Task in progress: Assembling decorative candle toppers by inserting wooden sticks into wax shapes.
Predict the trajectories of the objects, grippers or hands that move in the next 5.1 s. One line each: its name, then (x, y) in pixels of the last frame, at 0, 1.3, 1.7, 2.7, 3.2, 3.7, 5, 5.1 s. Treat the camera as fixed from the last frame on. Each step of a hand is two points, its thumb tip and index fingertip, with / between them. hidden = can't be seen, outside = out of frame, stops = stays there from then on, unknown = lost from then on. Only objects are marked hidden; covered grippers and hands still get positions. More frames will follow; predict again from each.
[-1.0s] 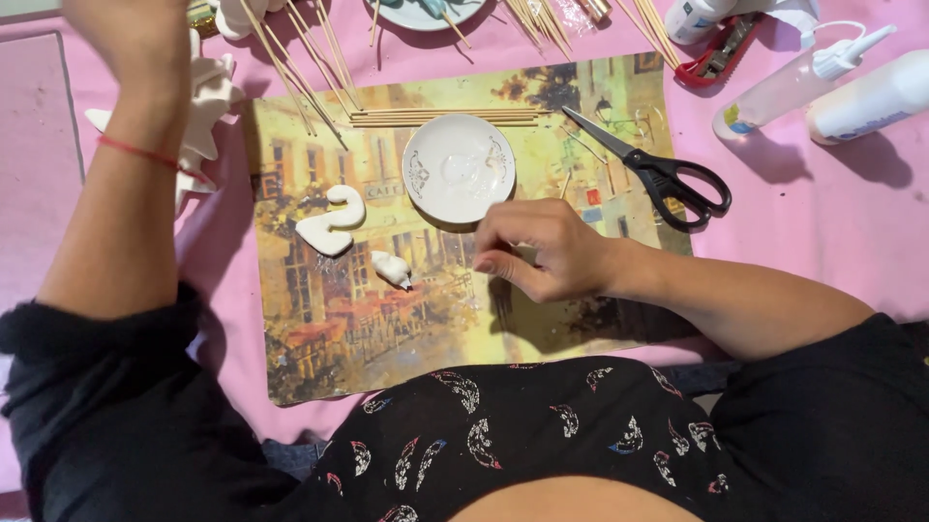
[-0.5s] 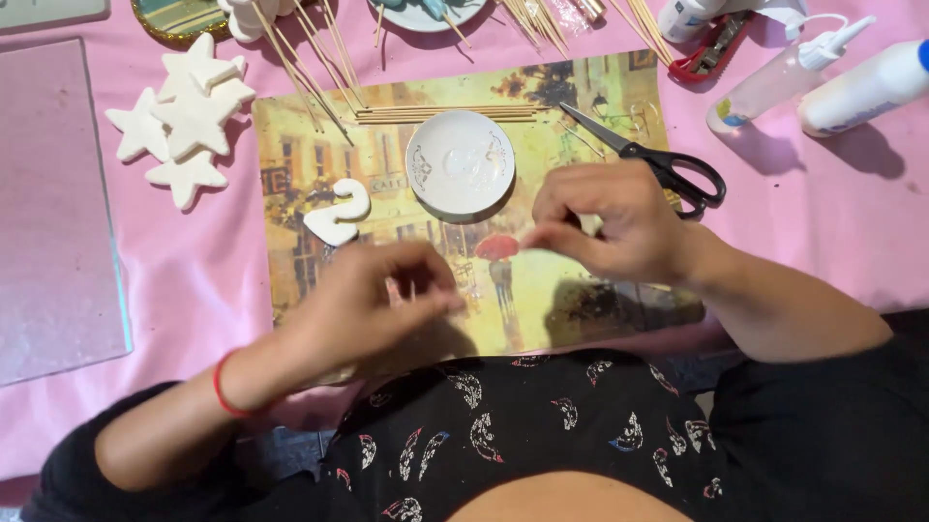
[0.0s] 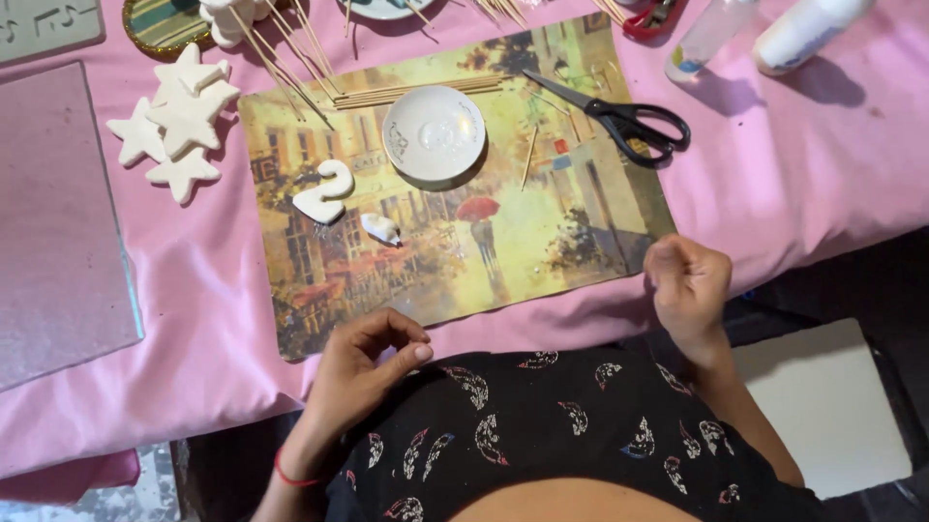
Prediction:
white wax number 2: (324, 193) (356, 258) (360, 254) (442, 253) (431, 245) (439, 254) (451, 259) (451, 258)
short wooden stick: (528, 157) (540, 250) (542, 246) (489, 183) (492, 195) (500, 213) stops
left hand: (427, 355)/(424, 349) (378, 279)/(346, 250) (382, 271)/(348, 237) (451, 239)/(445, 222) (458, 244)/(446, 236) (467, 261)/(441, 250) (481, 265)/(474, 257) (483, 265)/(475, 256)
right hand: (653, 244)/(647, 274) (551, 251)/(551, 236) (553, 246)/(554, 233) (506, 157)/(494, 173) (501, 174)/(485, 190) (511, 205)/(507, 201) (500, 195)/(500, 203) (498, 195)/(499, 203)

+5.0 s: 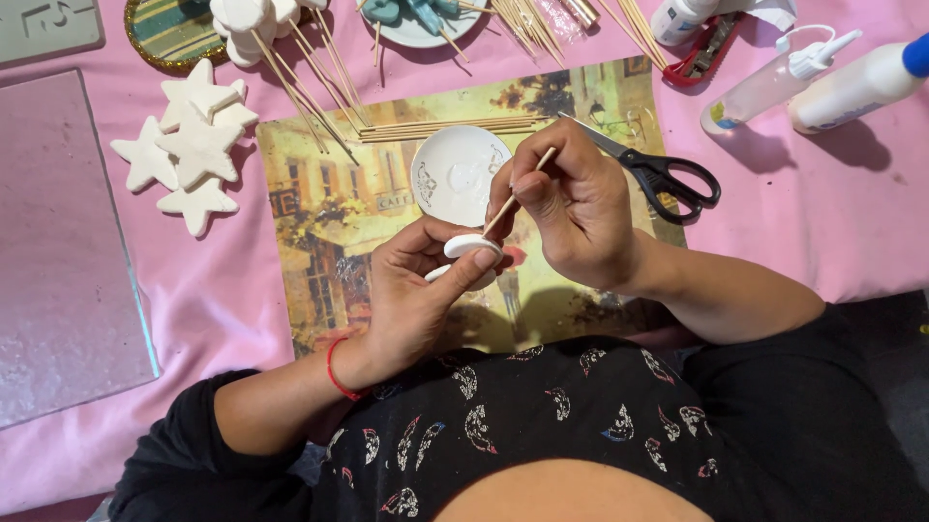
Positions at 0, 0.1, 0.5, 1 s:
right hand: (527, 178)/(523, 185) (525, 178)/(521, 185) (509, 187)/(511, 194) (493, 195)/(498, 203)

